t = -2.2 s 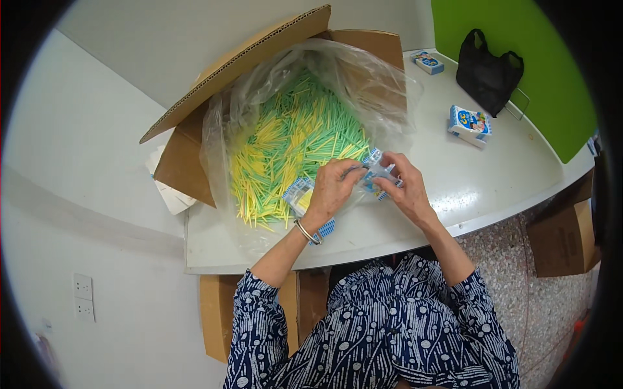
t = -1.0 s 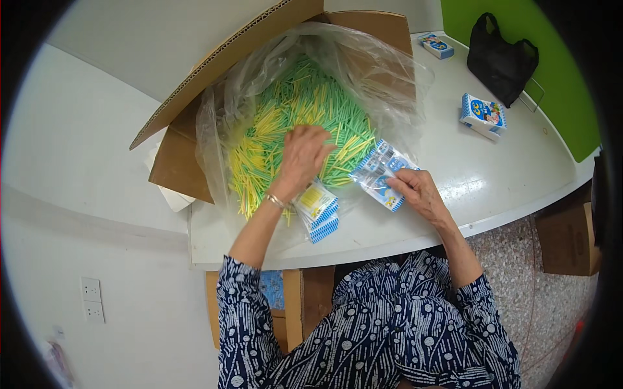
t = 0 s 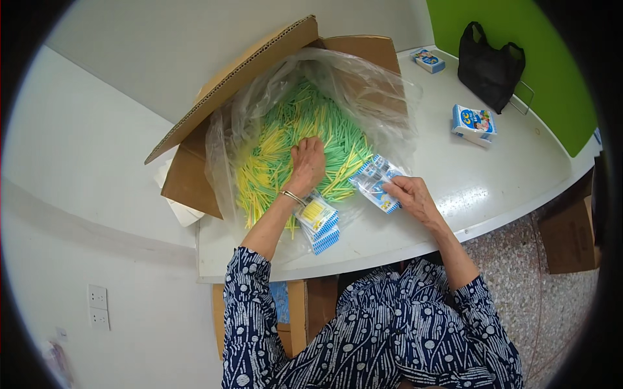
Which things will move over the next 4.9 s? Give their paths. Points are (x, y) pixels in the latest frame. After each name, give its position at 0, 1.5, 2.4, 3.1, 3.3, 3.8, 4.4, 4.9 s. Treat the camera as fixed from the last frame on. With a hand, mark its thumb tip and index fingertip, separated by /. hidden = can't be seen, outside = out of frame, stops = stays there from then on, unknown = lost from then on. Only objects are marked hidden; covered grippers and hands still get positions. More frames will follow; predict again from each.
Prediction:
blue-and-white plastic pouch: (379, 188) (393, 161) (398, 160) (391, 167) (385, 165) (378, 168) (376, 183) (379, 194)
bunch of green and yellow sticks: hidden (309, 146) (363, 147) (334, 149) (326, 151) (327, 151) (338, 147) (346, 156)
left hand: (319, 159)/(320, 148) (321, 148)/(326, 154) (362, 155)/(354, 153) (342, 146)/(341, 153) (330, 143)/(334, 147) (325, 134)/(331, 139) (340, 129)/(364, 144) (350, 140)/(376, 153)
right hand: (386, 187)/(394, 199) (403, 163)/(397, 170) (408, 164)/(404, 173) (402, 166)/(400, 176) (398, 165)/(396, 176) (389, 167)/(391, 179) (385, 183)/(381, 190) (387, 188)/(381, 194)

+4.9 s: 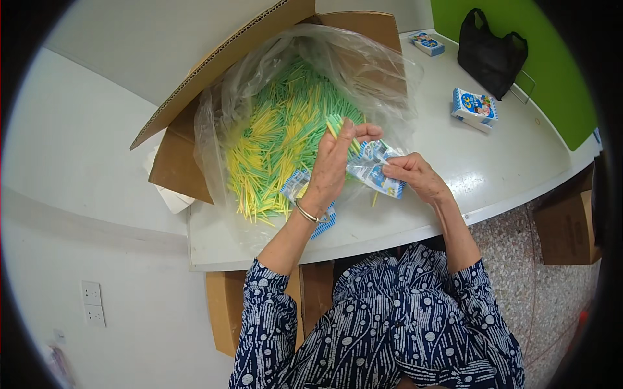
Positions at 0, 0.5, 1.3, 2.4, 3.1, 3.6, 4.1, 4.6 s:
blue-and-white plastic pouch: (378, 175) (384, 176) (387, 182) (376, 180) (305, 189) (316, 182) stops
blue-and-white plastic pouch: (378, 152) (378, 152) (378, 152) (378, 152) (378, 152) (378, 152) (388, 161) (389, 164)
bunch of green and yellow sticks: (344, 134) (351, 141) (356, 153) (376, 183) (306, 191) (322, 184) stops
left hand: (348, 118)/(375, 132) (354, 127)/(376, 136) (365, 144)/(374, 152) (377, 166)/(372, 144) (309, 173)/(305, 159) (305, 210)/(298, 209) (378, 193)/(369, 180) (379, 153)/(376, 148)
right hand: (385, 169)/(379, 175) (389, 171)/(382, 176) (389, 177)/(380, 181) (372, 189)/(369, 188) (324, 183)/(333, 180) (350, 172)/(358, 163) (400, 155)/(406, 152) (404, 156)/(408, 154)

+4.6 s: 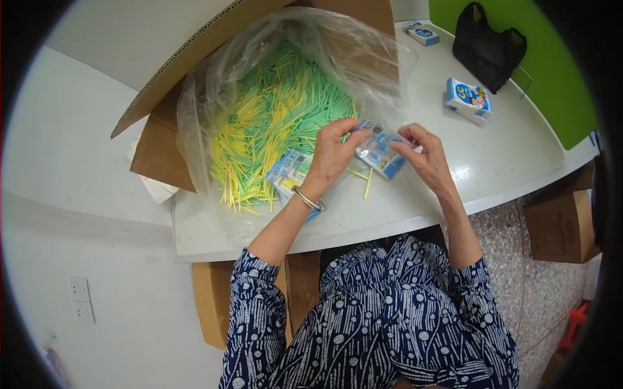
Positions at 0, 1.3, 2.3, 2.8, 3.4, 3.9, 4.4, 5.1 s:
blue-and-white plastic pouch: (380, 151) (397, 137) (394, 143) (368, 110) (329, 97) (355, 143) (369, 158) (369, 168)
bunch of green and yellow sticks: hidden hidden hidden (318, 103) (333, 141) (301, 101) (314, 118) (333, 127)
left hand: (368, 140)/(365, 134) (351, 171)/(350, 166) (341, 125)/(333, 122) (324, 109)/(326, 117) (340, 123)/(347, 128) (301, 85)/(318, 97) (316, 101)/(342, 114) (336, 112)/(357, 118)
right hand: (395, 143)/(399, 141) (402, 136)/(405, 153) (397, 142)/(403, 159) (371, 116)/(364, 124) (336, 100)/(333, 110) (360, 142)/(360, 150) (371, 155)/(369, 160) (371, 165)/(375, 173)

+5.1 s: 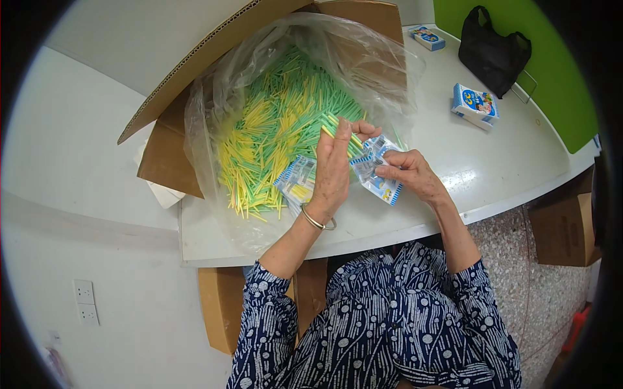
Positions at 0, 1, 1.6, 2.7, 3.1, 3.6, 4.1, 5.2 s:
blue-and-white plastic pouch: (377, 176) (380, 175) (376, 176) (372, 178) (370, 177) (370, 184) (376, 175) (389, 162)
bunch of green and yellow sticks: (342, 135) (350, 141) (379, 182) (375, 184) (373, 182) (373, 187) (379, 178) (392, 165)
left hand: (345, 120)/(365, 127) (359, 130)/(376, 137) (372, 159)/(368, 140) (368, 164)/(358, 137) (364, 166)/(356, 142) (379, 171)/(371, 147) (375, 164)/(363, 135) (391, 139)/(385, 136)
right hand: (379, 173)/(383, 180) (381, 173)/(386, 181) (380, 174)/(377, 175) (371, 191)/(364, 182) (369, 193)/(364, 185) (367, 201)/(366, 196) (376, 191)/(372, 188) (388, 173)/(389, 179)

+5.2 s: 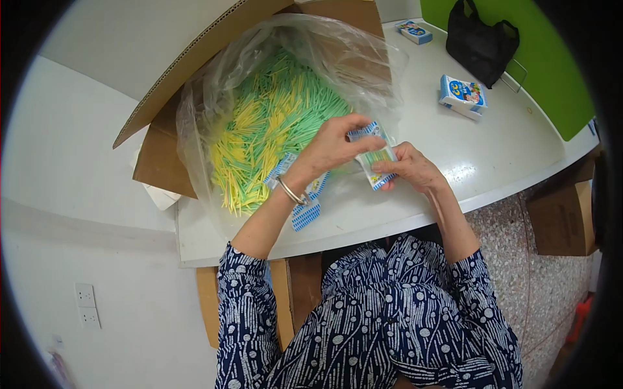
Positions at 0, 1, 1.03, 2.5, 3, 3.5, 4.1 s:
blue-and-white plastic pouch: (374, 156) (310, 180) stops
blue-and-white plastic pouch: hidden (370, 140) (369, 142) (368, 161) (368, 161) (346, 110) (326, 102)
bunch of green and yellow sticks: (376, 159) (301, 178) stops
bunch of green sticks: hidden hidden hidden hidden hidden (282, 101) (303, 109)
left hand: (374, 133)/(368, 131) (305, 151)/(290, 129) (311, 148)/(297, 126) (337, 115)/(333, 108) (328, 114)/(327, 107) (283, 91)/(293, 95) (311, 101)/(312, 98)
right hand: (374, 167)/(376, 173) (382, 145)/(384, 139) (384, 144)/(386, 138) (371, 164)/(382, 172) (372, 161)/(379, 169) (348, 116)/(340, 123) (332, 102)/(322, 102)

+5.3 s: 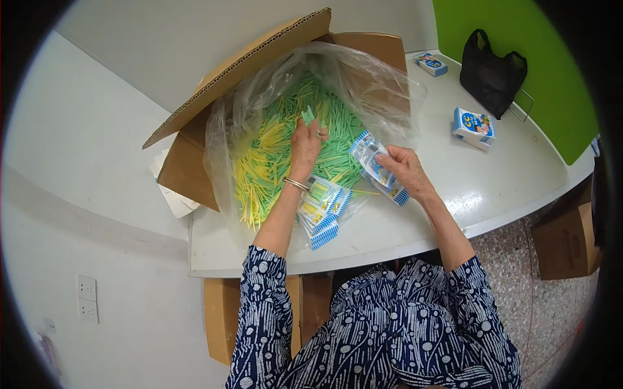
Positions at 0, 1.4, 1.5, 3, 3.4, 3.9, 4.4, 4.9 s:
blue-and-white plastic pouch: (374, 159) (377, 175) (377, 175) (371, 177) (329, 178) (310, 189) stops
blue-and-white plastic pouch: (394, 190) (394, 190) (394, 190) (394, 190) (394, 190) (393, 173) (393, 175) (382, 178)
bunch of green sticks: (311, 120) (340, 130) (341, 131) (373, 180) (333, 181) (324, 187) (315, 193) hidden
left hand: (316, 121)/(315, 127) (338, 119)/(351, 124) (342, 121)/(354, 126) (373, 162)/(368, 147) (326, 166)/(319, 153) (344, 170)/(331, 152) (370, 163)/(368, 158) (363, 168)/(360, 167)
right hand: (378, 158)/(378, 165) (381, 174)/(372, 175) (381, 174)/(372, 175) (372, 183)/(368, 182) (388, 175)/(393, 165) (393, 169)/(397, 160) (386, 169)/(389, 163) (379, 175)/(381, 181)

